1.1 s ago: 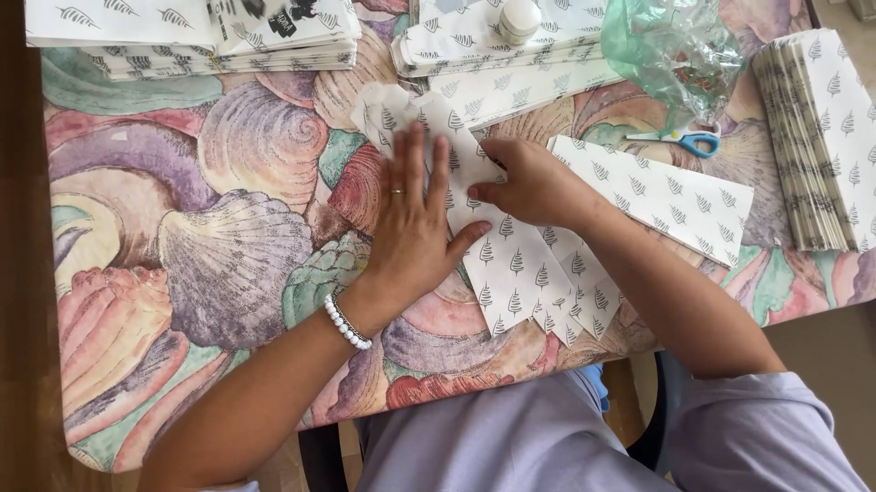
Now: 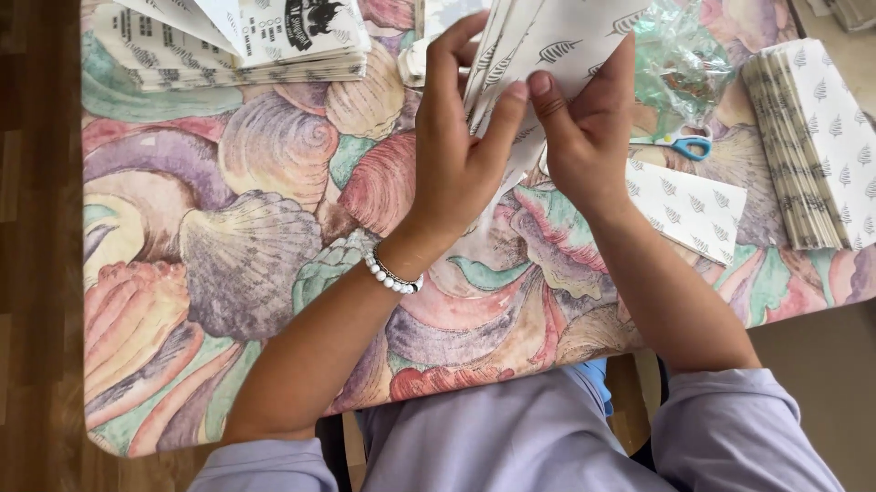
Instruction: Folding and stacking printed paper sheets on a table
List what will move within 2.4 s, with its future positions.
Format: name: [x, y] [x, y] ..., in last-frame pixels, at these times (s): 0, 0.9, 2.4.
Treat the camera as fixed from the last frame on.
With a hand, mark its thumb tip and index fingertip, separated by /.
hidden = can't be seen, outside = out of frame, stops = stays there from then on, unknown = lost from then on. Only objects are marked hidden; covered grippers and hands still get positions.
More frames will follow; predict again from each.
bunch of white fern-printed paper sheets: [541, 61] [539, 66] [373, 59]
left hand: [527, 82]/[492, 19] [491, 98]/[500, 77] outside
right hand: [537, 72]/[577, 23] [545, 121]/[553, 79] [490, 35]/outside

